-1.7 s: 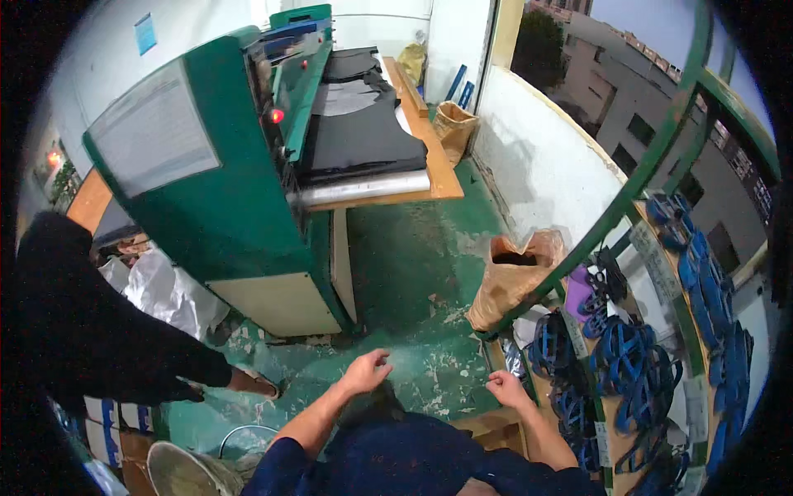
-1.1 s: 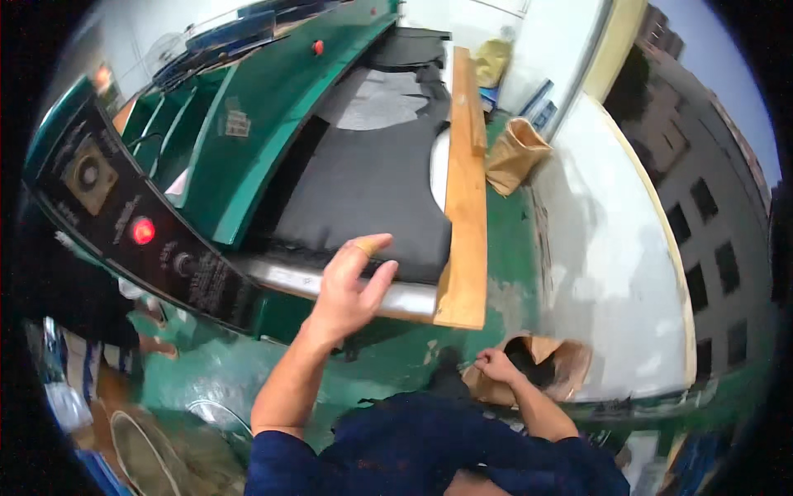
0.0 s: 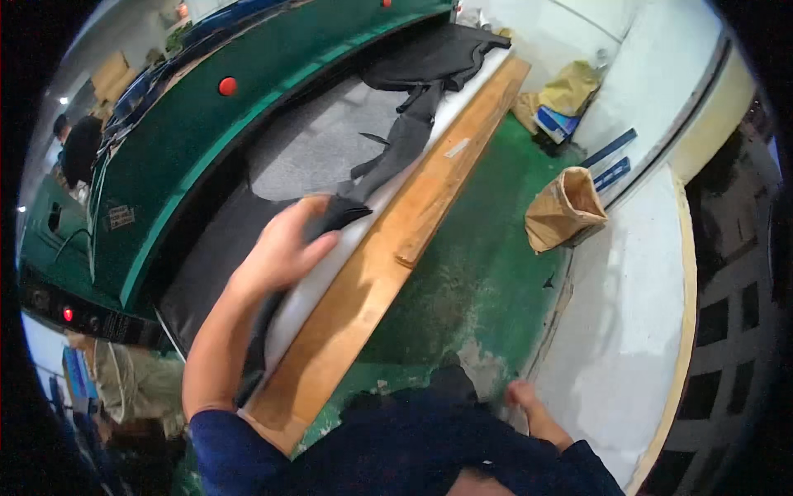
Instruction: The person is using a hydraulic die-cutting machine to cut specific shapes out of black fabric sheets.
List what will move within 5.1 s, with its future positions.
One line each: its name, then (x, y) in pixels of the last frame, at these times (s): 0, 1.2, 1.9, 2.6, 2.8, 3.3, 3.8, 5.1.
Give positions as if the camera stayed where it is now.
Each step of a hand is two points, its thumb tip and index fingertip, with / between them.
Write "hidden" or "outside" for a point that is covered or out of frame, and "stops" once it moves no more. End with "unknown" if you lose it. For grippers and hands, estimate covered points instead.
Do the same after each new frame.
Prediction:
left hand: (332, 240)/(324, 201) (365, 84)/(346, 99) (347, 95)/(341, 109) (368, 66)/(372, 73) (369, 67)/(373, 73) (394, 62)/(377, 79) (407, 70)/(406, 77) (405, 80)/(398, 86)
right hand: (508, 388)/(506, 394) (565, 154)/(563, 153) (501, 65)/(495, 62) (420, 75)/(410, 59) (404, 88)/(397, 67) (405, 80)/(398, 71) (447, 72)/(440, 74) (454, 48)/(448, 55)

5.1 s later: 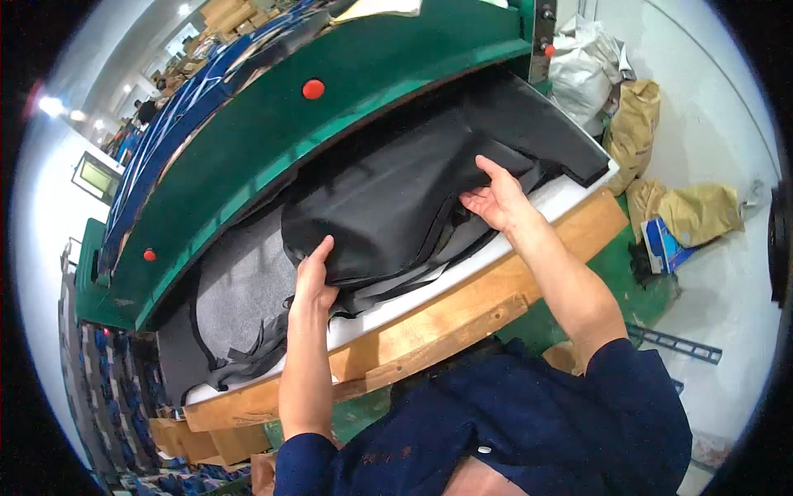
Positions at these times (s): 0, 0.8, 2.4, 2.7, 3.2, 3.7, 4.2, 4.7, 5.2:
stack of cut black fabric pieces: (390, 205) (354, 175) (163, 399) (140, 428) (149, 413) (166, 404) (144, 389) (144, 377) (136, 369)
left hand: (332, 240)/(336, 233) (233, 199)/(242, 195) (137, 447)/(138, 442) (130, 441)/(132, 436) (138, 417)/(138, 415) (141, 400)/(143, 399) (139, 393)/(137, 387) (132, 385)/(131, 379) (124, 376)/(123, 368)
right hand: (477, 155)/(468, 164) (479, 34)/(474, 38) (124, 295)/(121, 269) (93, 349)/(92, 334) (147, 373)/(154, 373) (184, 390)/(193, 390) (135, 386)/(133, 394) (132, 372)/(131, 373) (130, 366)/(129, 364)

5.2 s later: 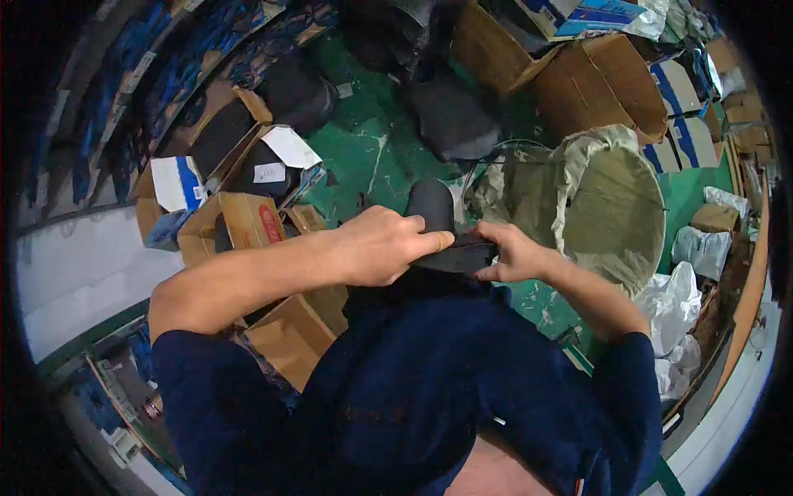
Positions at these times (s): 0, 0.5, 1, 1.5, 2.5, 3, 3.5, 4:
stack of cut black fabric pieces: (446, 242) (387, 92) (396, 28) (404, 27) (433, 65) (459, 127) stops
left hand: (408, 254)/(446, 238) (332, 97)/(364, 73) (329, 13)/outside (360, 20)/(383, 9) (432, 39)/(446, 47) (488, 121)/(489, 127) (473, 101)/(480, 100) (443, 89)/(449, 83)
right hand: (477, 275)/(472, 246) (433, 118)/(436, 86) (439, 79)/(438, 54) (438, 74)/(441, 51) (418, 97)/(434, 93) (467, 148)/(465, 151) (465, 153)/(463, 156) (464, 158)/(461, 161)

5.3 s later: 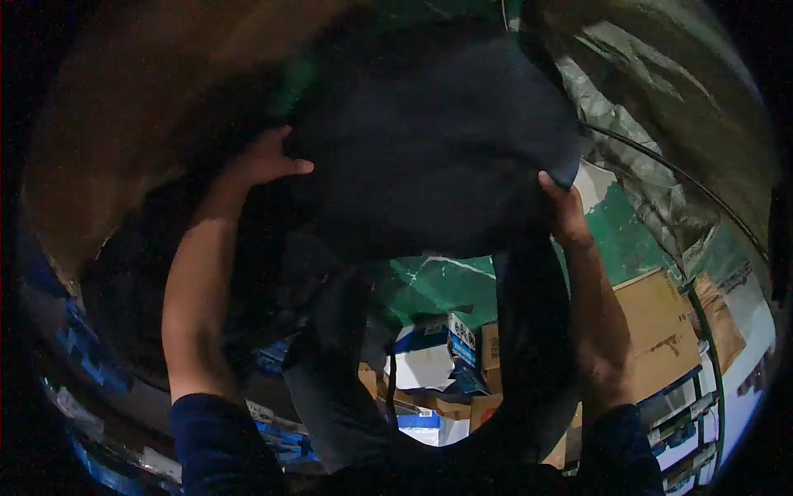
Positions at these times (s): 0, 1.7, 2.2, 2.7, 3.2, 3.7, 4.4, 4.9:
left hand: (303, 167)/(294, 135) (490, 395)/(484, 378) (663, 367)/(666, 347) (760, 342)/(762, 331) unknown
right hand: (541, 176)/(531, 168) (531, 315)/(528, 317) (633, 371)/(629, 376) (701, 359)/(699, 354) (721, 344)/(721, 345) (740, 332)/(739, 336) (747, 317)/(746, 318) unknown

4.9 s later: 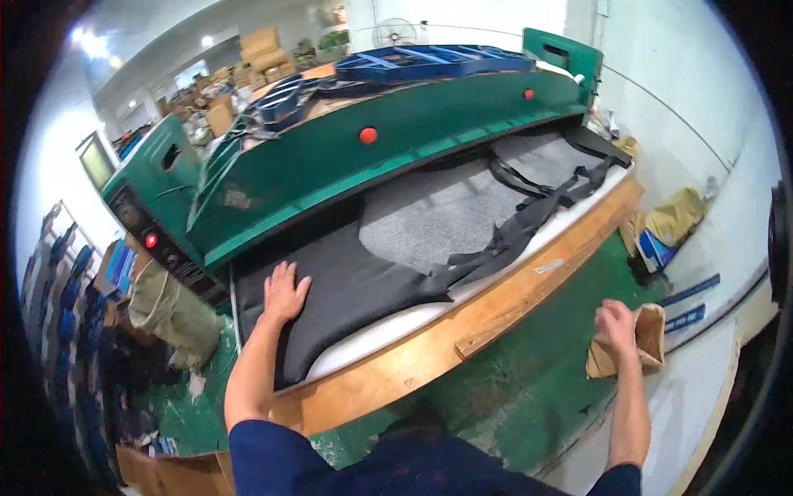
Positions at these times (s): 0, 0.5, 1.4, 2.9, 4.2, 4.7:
left hand: (307, 281)/(291, 265) (299, 291)/(286, 271) (401, 341)/(376, 327) (574, 156)/(557, 147) (576, 166)/(561, 151) (514, 299)/(502, 286)
right hand: (602, 311)/(602, 304) (592, 150)/(592, 142) (522, 69)/(521, 63) (599, 154)/(598, 148) (600, 154)/(595, 146) (605, 212)/(605, 209)

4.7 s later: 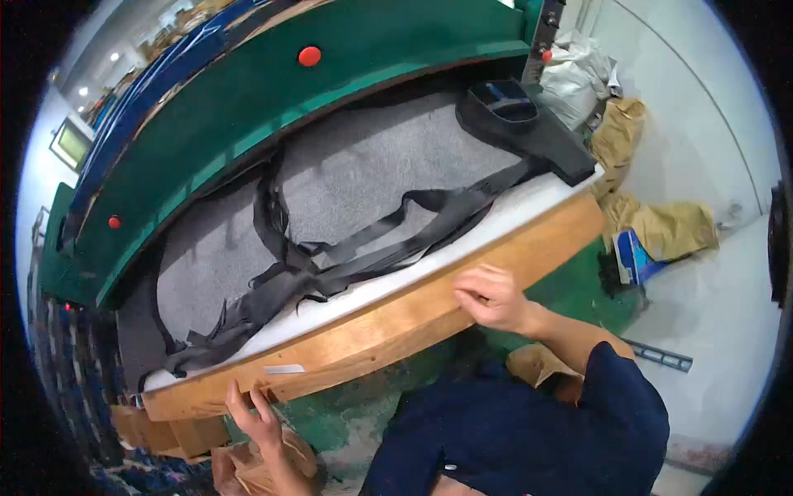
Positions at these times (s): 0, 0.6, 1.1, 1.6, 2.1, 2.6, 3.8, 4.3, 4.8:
sliding wooden tray with white cutting board: (372, 335) (373, 354) (356, 331) (332, 342) (280, 369) (280, 369) (280, 369) (280, 369) (316, 356)
large blue cutting die: (167, 74) (167, 74) (167, 74) (167, 74) (167, 74) (208, 133) (172, 128) (141, 133) (141, 133)
left hand: (251, 392)/(233, 380) (254, 404)/(243, 389) (256, 391)/(254, 382) (264, 383)/(267, 386) (132, 292)/(131, 299) (77, 240)/(72, 229) (105, 187)/(102, 171) (125, 337)/(117, 335) (295, 383)/(291, 383)
right hand: (458, 295)/(459, 289) (446, 299)/(451, 301) (449, 284)/(456, 292) (454, 277)/(461, 279) (397, 114)/(406, 120) (182, 65)/(217, 40) (232, 53)/(249, 29) (393, 193)/(395, 188) (424, 328)/(431, 328)

